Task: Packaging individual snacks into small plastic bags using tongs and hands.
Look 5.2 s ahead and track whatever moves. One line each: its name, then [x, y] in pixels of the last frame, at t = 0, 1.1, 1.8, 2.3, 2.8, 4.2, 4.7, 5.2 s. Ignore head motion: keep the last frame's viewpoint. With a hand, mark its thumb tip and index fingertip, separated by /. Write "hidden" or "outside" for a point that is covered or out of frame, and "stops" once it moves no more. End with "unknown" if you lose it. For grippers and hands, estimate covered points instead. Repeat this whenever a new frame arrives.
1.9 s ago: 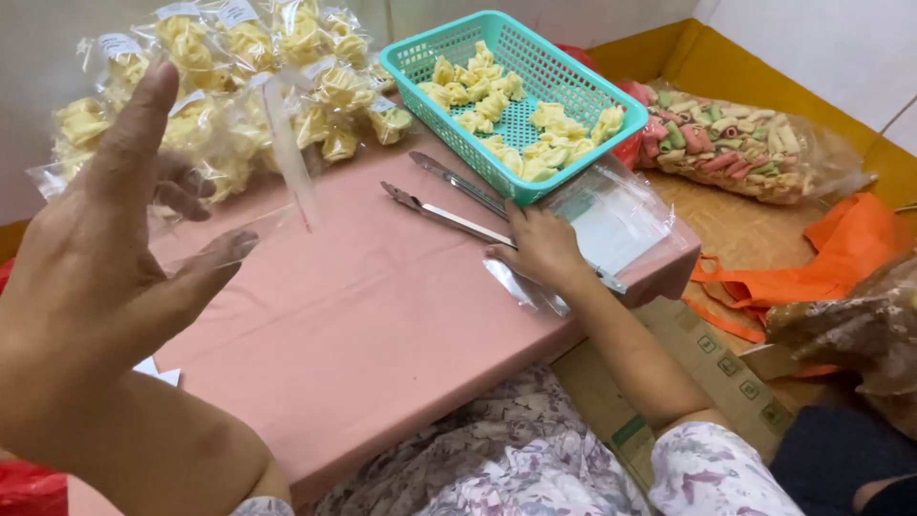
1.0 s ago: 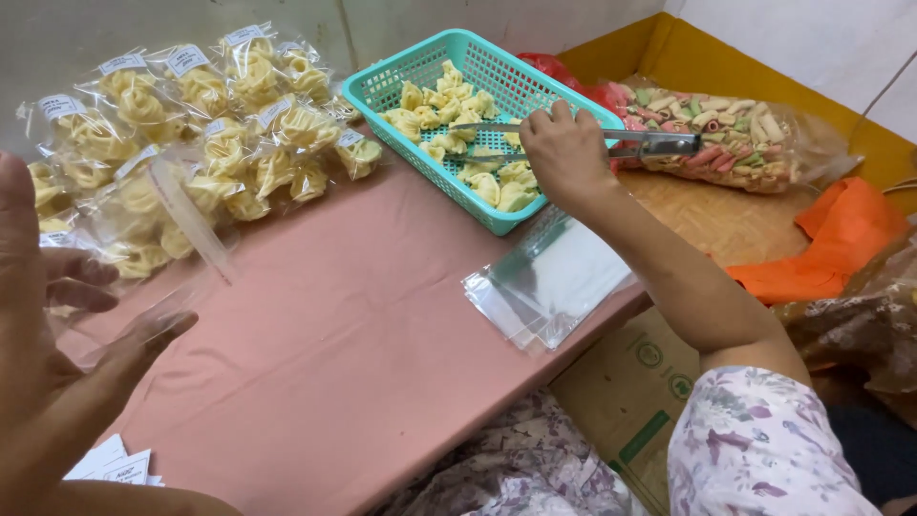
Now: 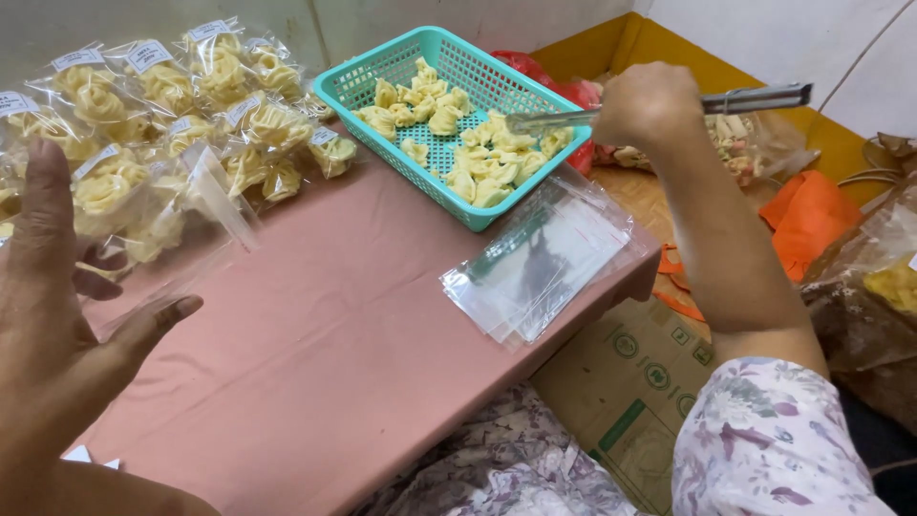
metal tongs: [659, 109] [698, 43] [662, 68] [615, 125] [567, 137] [494, 144] [521, 143] [638, 94]
small clear plastic bag: [169, 244] [130, 251] [140, 247] [185, 224] [247, 218] [285, 268] [348, 210] [243, 152]
yellow curly cracker: hidden hidden hidden [472, 126] [358, 102] [239, 317] [302, 234] [204, 217]
left hand: [190, 307]/[39, 145] [146, 310]/outside [163, 302]/outside [203, 295]/[73, 125] [256, 281]/[273, 167] [338, 271]/[350, 247] [298, 255]/[298, 240] [220, 236]/[210, 201]
right hand: [612, 129]/[625, 136] [623, 81]/[677, 82] [624, 93]/[656, 77] [581, 132]/[593, 139] [606, 167]/[611, 120] [426, 207]/[409, 190] [479, 185]/[453, 142] [566, 117]/[592, 87]

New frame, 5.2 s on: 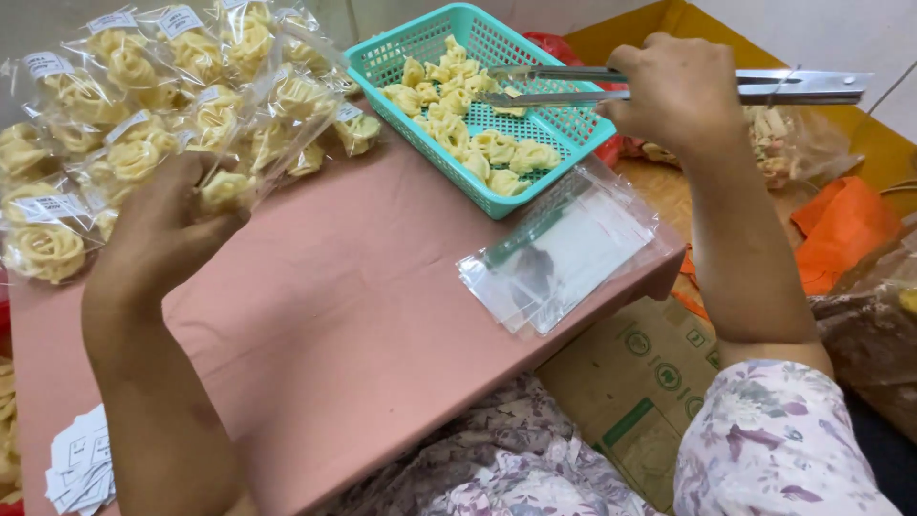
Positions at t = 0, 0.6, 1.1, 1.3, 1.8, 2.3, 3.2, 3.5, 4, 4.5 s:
metal tongs: [673, 87] [659, 93] [659, 99] [621, 97] [636, 94] [604, 70] [550, 67] [481, 84] [499, 20] [263, 217]
small clear plastic bag: [265, 129] [279, 144] [302, 142] [291, 128] [285, 122] [294, 109] [317, 165] [347, 178] [301, 169] outside
yellow curly cracker: [225, 192] [226, 207] [248, 205] [240, 187] [211, 155] [233, 143] [270, 232] [307, 248] [266, 237] outside
yellow curly cracker: [506, 102] [506, 102] [478, 72] [423, 77] [398, 78] [350, 93] [335, 165] [306, 228] [319, 174] [9, 207]
left hand: [240, 212]/[231, 177] [238, 231]/[226, 197] [260, 226]/[248, 181] [249, 205]/[235, 161] [196, 186]/[199, 127] [210, 180]/[213, 114] [278, 254]/[284, 231] [308, 269]/[332, 238] [278, 240]/[292, 213] outside
right hand: [595, 108]/[625, 77] [600, 109]/[619, 74] [607, 113]/[616, 72] [648, 129]/[651, 63] [661, 132]/[675, 50] [633, 112]/[634, 24] [641, 42]/[612, 14] [492, 35]/[450, 68] outside unknown

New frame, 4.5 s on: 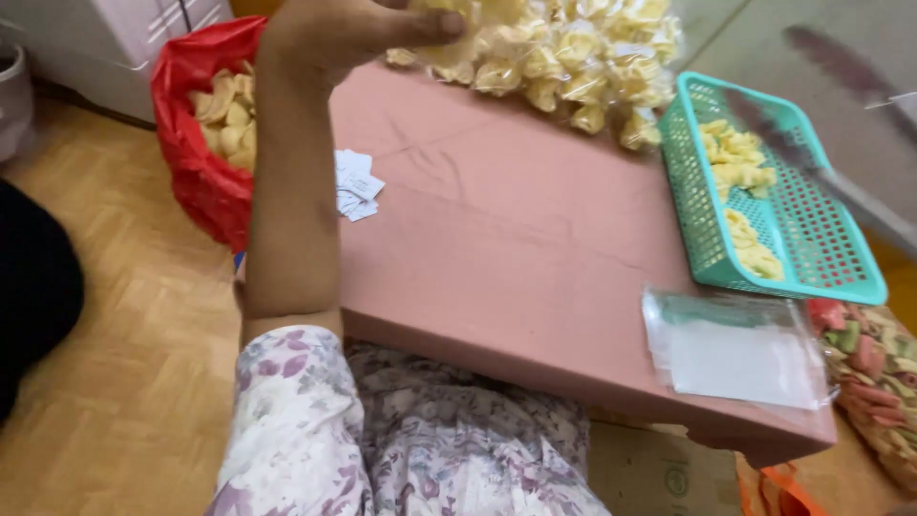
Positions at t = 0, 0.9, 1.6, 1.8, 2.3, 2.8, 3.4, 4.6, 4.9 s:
metal tongs: [648, 148] [329, 134] [417, 107] [496, 118] [734, 173] [552, 140] [565, 169] [692, 320] [724, 298]
small clear plastic bag: [466, 29] [185, 246] [287, 218] [367, 209] [480, 257] [428, 299] [422, 276] [336, 266] [369, 249]
yellow curly cracker: [447, 47] [219, 309] [342, 291] [381, 275] [423, 283] [462, 340] [457, 332] [407, 320] [419, 302]
yellow curly cracker: [484, 10] [229, 278] [323, 245] [380, 237] [447, 264] [428, 291] [415, 288] [368, 274] [381, 260]
small white paper label: hidden [368, 186] [413, 203] [460, 208] [596, 237] [547, 269] [508, 267] [447, 238] [497, 185]
left hand: [457, 33]/[425, 17] [232, 317]/[208, 267] [327, 289]/[335, 248] [383, 284]/[382, 244] [445, 306]/[444, 265] [440, 351]/[500, 262] [438, 347]/[484, 258] [389, 342]/[422, 230] [407, 316]/[424, 226]

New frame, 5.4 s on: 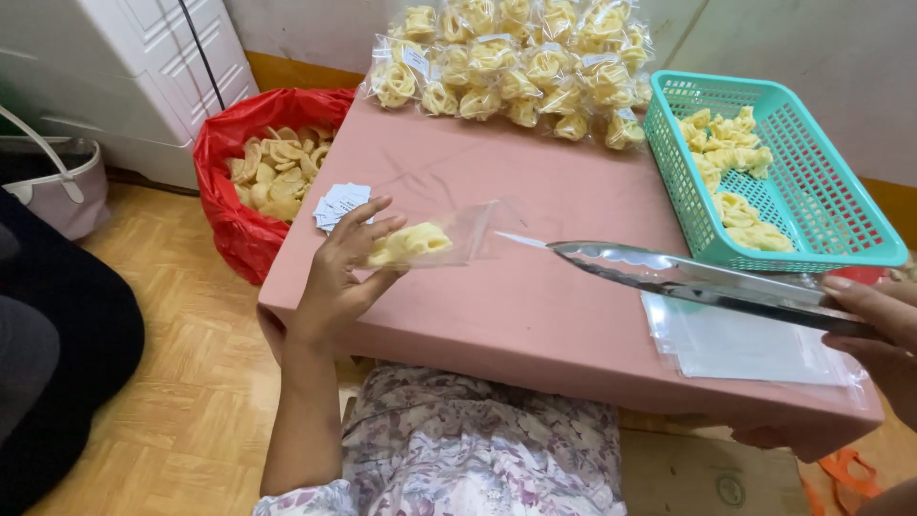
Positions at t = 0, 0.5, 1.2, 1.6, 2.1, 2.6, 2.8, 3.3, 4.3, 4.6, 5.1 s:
metal tongs: [745, 291] [698, 300] [659, 291] [670, 298] [673, 289] [682, 281] [678, 287] [671, 290] [660, 286] [644, 289] [653, 272]
small clear plastic bag: [437, 238] [462, 267] [497, 281] [491, 280] [514, 296] [490, 269] [491, 273] [492, 274] [493, 284] [492, 287] [494, 297]
yellow curly cracker: [387, 251] [417, 265] [432, 274] [432, 274] [441, 293] [428, 278] [430, 281] [428, 282] [430, 290] [430, 293] [429, 298]
yellow curly cracker: [423, 241] [455, 263] [471, 273] [462, 260] [471, 278] [463, 271] [467, 276] [464, 279] [463, 286] [463, 292] [468, 302]
small white paper label: [520, 239] [489, 256] [470, 261] [478, 272] [482, 288] [451, 258] [452, 264] [451, 266] [451, 267] [449, 273] [457, 284]
left hand: [406, 264]/[404, 219] [437, 283]/[441, 235] [449, 278]/[448, 237] [433, 275]/[436, 245] [446, 288]/[451, 266] [429, 277]/[429, 261] [434, 278]/[430, 263] [433, 276]/[432, 261] [428, 287]/[433, 268] [430, 294]/[436, 273] [437, 302]/[434, 274]
right hand: [847, 349]/[844, 280] [763, 463]/[772, 292] [699, 372]/[698, 281] [728, 309]/[704, 296] [705, 284]/[699, 287] [703, 298]/[691, 258] [693, 306]/[679, 264] [690, 310]/[677, 268] [690, 298]/[670, 272] [667, 287]/[651, 279] [673, 268]/[658, 271]

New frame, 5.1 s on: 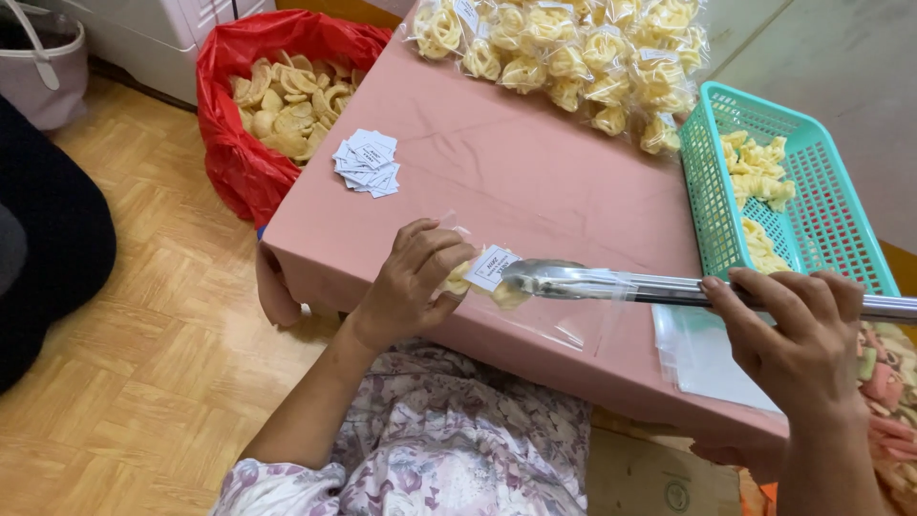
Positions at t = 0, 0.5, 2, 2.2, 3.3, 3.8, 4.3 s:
small clear plastic bag: [530, 287] [532, 290] [656, 116] [808, 53] [740, 96] [731, 87] [712, 81]
yellow curly cracker: [461, 275] [462, 282] [617, 177] [743, 140] [714, 142] [703, 126] [681, 117]
yellow curly cracker: [502, 287] [503, 289] [653, 132] [791, 72] [754, 73] [748, 61] [724, 63]
left hand: [466, 281]/[472, 252] [467, 282]/[476, 256] [625, 127]/[640, 122] [744, 76]/[770, 47] [742, 25]/[733, 6] [733, 16]/outside [719, 11]/outside
right hand: [716, 291]/[702, 292] [705, 291]/[689, 278] [718, 200]/[741, 160] [835, 68]/[865, 31] [802, 53]/[796, 43] [793, 47]/[796, 38] [776, 57]/[788, 30]

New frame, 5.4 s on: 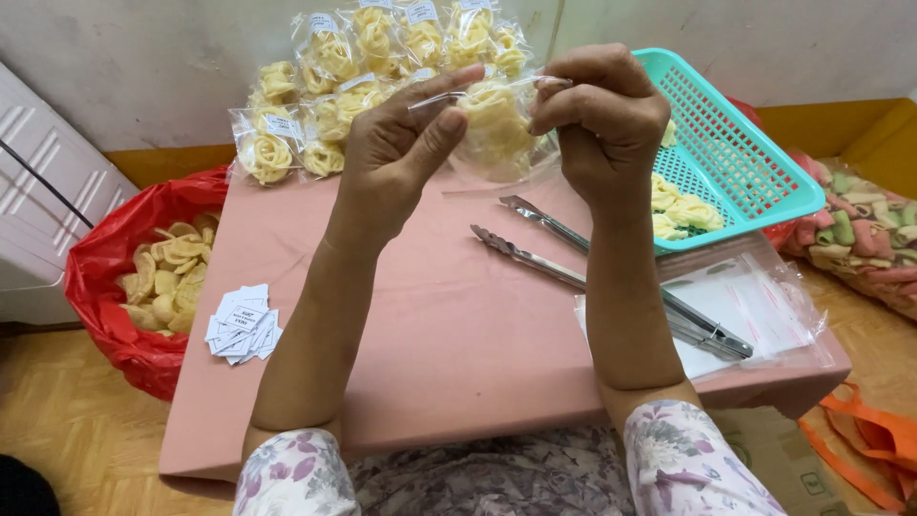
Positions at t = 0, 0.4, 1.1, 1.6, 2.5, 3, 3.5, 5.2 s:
small clear plastic bag: [494, 132] [500, 124] [442, 74] [471, 99] [471, 107] [254, 92] [282, 104] [339, 93]
yellow curly cracker: [502, 155] [506, 145] [440, 102] [482, 136] [481, 141] [265, 112] [290, 120] hidden
yellow curly cracker: [491, 112] [497, 102] [442, 46] [469, 64] [464, 78] [246, 73] [277, 83] hidden
small white paper label: hidden hidden hidden [464, 80] [463, 92] [248, 75] [282, 91] [340, 80]
left hand: [460, 117]/[470, 63] [455, 111]/[470, 68] [443, 98]/[406, 56] [458, 124]/[443, 61] [457, 129]/[448, 93] [247, 99]/[233, 89] [266, 111]/[272, 119] [421, 136]/[402, 87]
right hand: [546, 84]/[530, 131] [548, 79]/[541, 120] [448, 109]/[460, 35] [488, 87]/[498, 50] [489, 91]/[488, 57] [620, 44]/outside [643, 45]/outside outside

